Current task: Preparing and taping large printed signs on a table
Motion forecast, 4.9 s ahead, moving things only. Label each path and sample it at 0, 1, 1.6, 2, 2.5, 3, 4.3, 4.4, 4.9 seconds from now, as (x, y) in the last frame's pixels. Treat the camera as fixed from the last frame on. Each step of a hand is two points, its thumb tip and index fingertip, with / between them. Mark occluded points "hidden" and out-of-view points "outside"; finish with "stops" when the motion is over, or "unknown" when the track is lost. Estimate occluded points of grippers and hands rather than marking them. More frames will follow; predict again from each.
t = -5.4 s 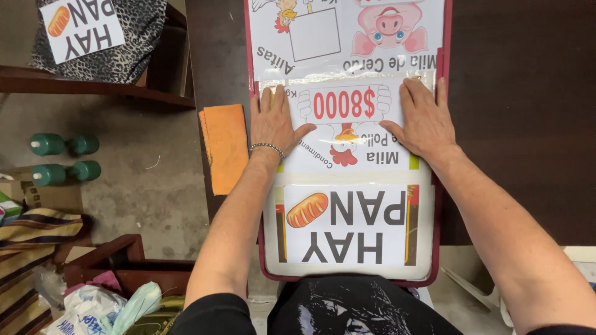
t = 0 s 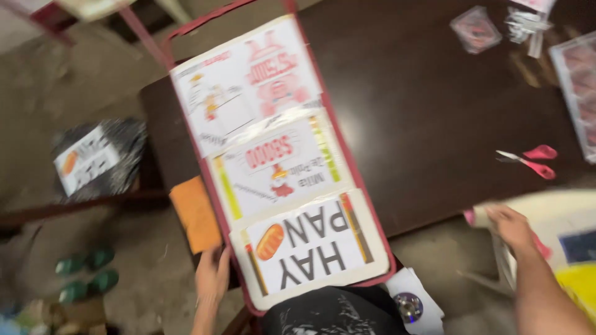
folded orange cloth: (196, 214) (196, 214) (196, 214) (178, 219) (234, 210) (393, 114) stops
roll of clear packing tape: (480, 217) hidden hidden (429, 226) (436, 227) (435, 230) (348, 303) (298, 320) outside
left hand: (226, 252)/(221, 246) (210, 180)/(195, 190) (210, 183)/(197, 188) (182, 233)/(175, 233) (219, 213)/(222, 200) (341, 188)/(325, 165) (238, 299)/(244, 286) (217, 311)/(223, 296) outside
right hand: (488, 211)/(486, 211) (395, 256)/(388, 258) (397, 255)/(391, 254) (415, 259)/(421, 253) (445, 224)/(459, 200) (446, 221)/(455, 214) (365, 284)/(365, 283) (313, 301)/(315, 300) outside

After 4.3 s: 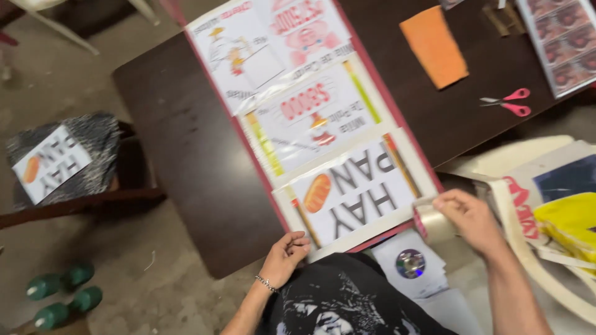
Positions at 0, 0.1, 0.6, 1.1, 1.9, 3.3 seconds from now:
roll of clear packing tape: (432, 221) (387, 245) (246, 323) outside (252, 256) (268, 169)
left hand: (308, 247)/(307, 236) (286, 263)/(285, 251) (215, 331)/(212, 313) outside (264, 283)/(253, 270) (279, 183)/(265, 158)
right hand: (438, 205)/(437, 205) (392, 229)/(392, 229) (253, 301)/(255, 295) (250, 317)/(253, 313) (279, 231)/(282, 227) (392, 108)/(394, 108)

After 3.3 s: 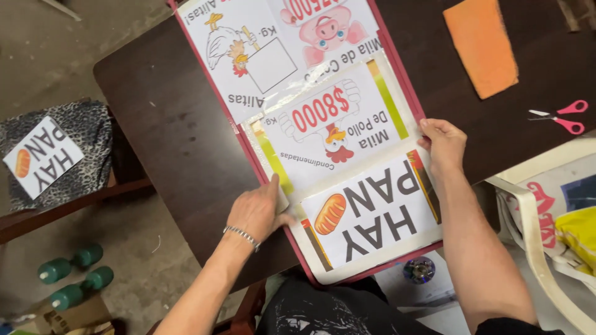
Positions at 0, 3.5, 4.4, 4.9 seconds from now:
roll of clear packing tape: (278, 197) hidden outside outside
pink-handled scissors: (562, 117) hidden hidden outside

